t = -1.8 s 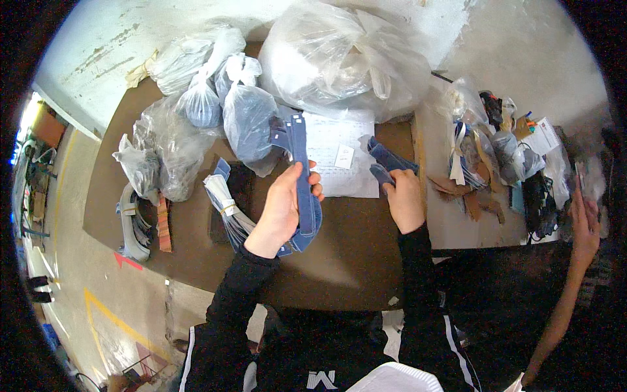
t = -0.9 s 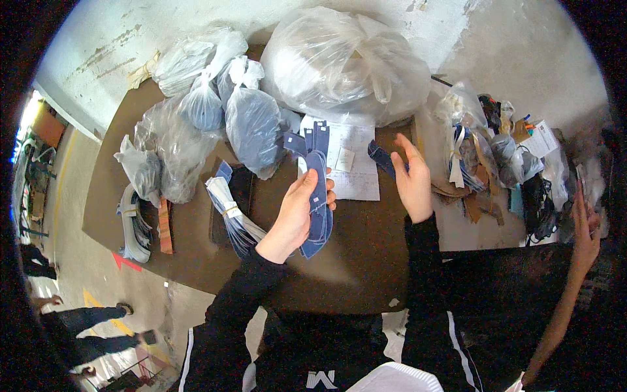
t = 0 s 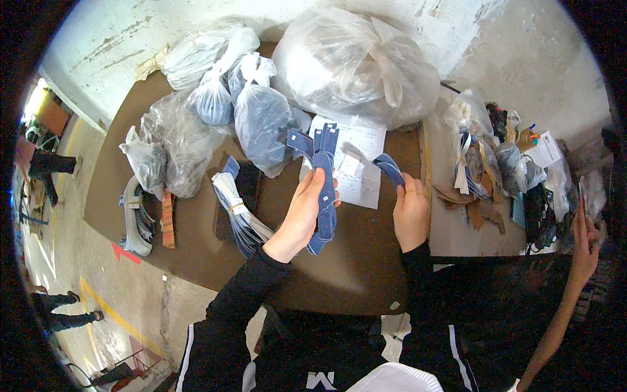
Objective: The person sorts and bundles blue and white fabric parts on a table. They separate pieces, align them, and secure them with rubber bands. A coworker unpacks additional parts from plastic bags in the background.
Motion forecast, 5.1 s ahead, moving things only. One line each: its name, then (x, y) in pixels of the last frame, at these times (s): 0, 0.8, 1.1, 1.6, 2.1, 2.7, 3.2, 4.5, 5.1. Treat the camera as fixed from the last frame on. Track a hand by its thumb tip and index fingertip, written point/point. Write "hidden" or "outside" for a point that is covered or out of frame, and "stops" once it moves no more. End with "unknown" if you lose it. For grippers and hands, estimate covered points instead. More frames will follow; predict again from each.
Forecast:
bundle of curved blue fabric pieces: hidden (325, 189) (325, 189) (325, 190) (327, 191) (335, 190) (333, 188) (326, 180) (338, 183)
small stack of short blue fabric strips: (391, 171) (381, 176) (378, 174) (381, 175) (385, 193) (343, 193) (360, 180) hidden hidden
small white fabric pieces: (352, 166) (352, 166) (352, 166) (352, 166) hidden hidden hidden (346, 191) hidden
right hand: (401, 188)/(404, 174) (390, 185)/(392, 180) (387, 180)/(391, 173) (389, 186)/(393, 175) (385, 189)/(382, 178) (346, 187)/(348, 177) (362, 188)/(369, 178) (356, 179)/(354, 175) (387, 182)/(386, 165)

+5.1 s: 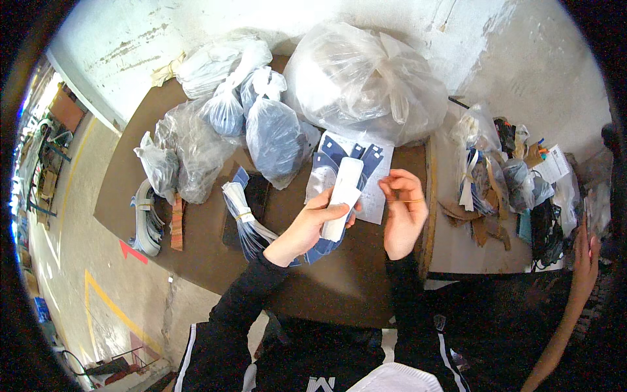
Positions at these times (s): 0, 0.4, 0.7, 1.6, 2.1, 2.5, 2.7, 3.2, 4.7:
bundle of curved blue fabric pieces: (342, 197) (359, 231) (358, 222) (340, 190) (365, 235) (371, 190) (379, 199) (473, 230) (130, 218)
banded bundle of white and blue strips: (243, 214) (243, 214) (243, 214) (243, 214) (243, 214) (243, 214) (243, 214) (243, 214) (221, 200)
left hand: (347, 205)/(355, 192) (356, 240)/(364, 240) (359, 230)/(363, 228) (336, 200)/(353, 190) (361, 241)/(356, 239) (343, 194)/(364, 191) (353, 202)/(368, 202) (356, 201)/(368, 191) (231, 225)/(225, 201)
right hand: (389, 198)/(389, 181) (384, 205)/(374, 171) (360, 280)/(353, 243) (429, 246)/(433, 189) (376, 254)/(366, 239) (368, 217)/(374, 189) (363, 225)/(361, 211) (445, 248)/(450, 210) (438, 249)/(436, 233)

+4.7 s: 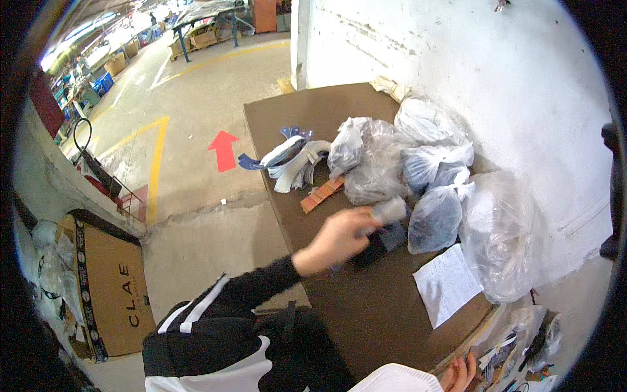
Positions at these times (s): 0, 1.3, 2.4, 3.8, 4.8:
banded bundle of white and blue strips: (377, 218) (304, 155) stops
bundle of long blue and white fabric strips: (497, 348) (497, 348) (477, 285) (422, 278) (421, 288)
left hand: (361, 238)/(376, 221) outside (446, 287)/(452, 282) (424, 281)/(428, 279) (425, 291)/(432, 294)

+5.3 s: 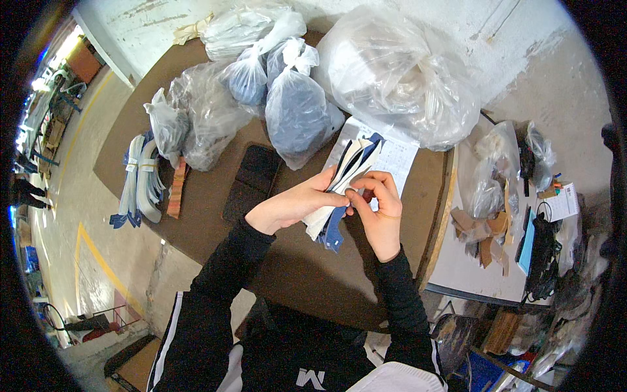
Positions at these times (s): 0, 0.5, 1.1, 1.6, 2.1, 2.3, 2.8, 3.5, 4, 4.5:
bundle of long blue and white fabric strips: (340, 191) (338, 187) (335, 175) (351, 189) (335, 176) (340, 180) (345, 179) (343, 174) (343, 178) (338, 175)
left hand: (348, 202)/(358, 173) (349, 195)/(354, 164) (338, 165)/(347, 155) (356, 194)/(359, 169) (342, 173)/(349, 165) (347, 177)/(355, 172) (355, 188)/(359, 178) (351, 184)/(352, 169) (351, 186)/(354, 174) (343, 176)/(347, 166)
right hand: (350, 194)/(356, 180) (346, 201)/(353, 188) (380, 190)/(380, 178) (361, 185)/(370, 179) (389, 184)/(397, 167) (379, 186)/(388, 170) (411, 177)/(403, 176) (363, 186)/(363, 174) (360, 185)/(362, 171) (366, 185)/(365, 173)

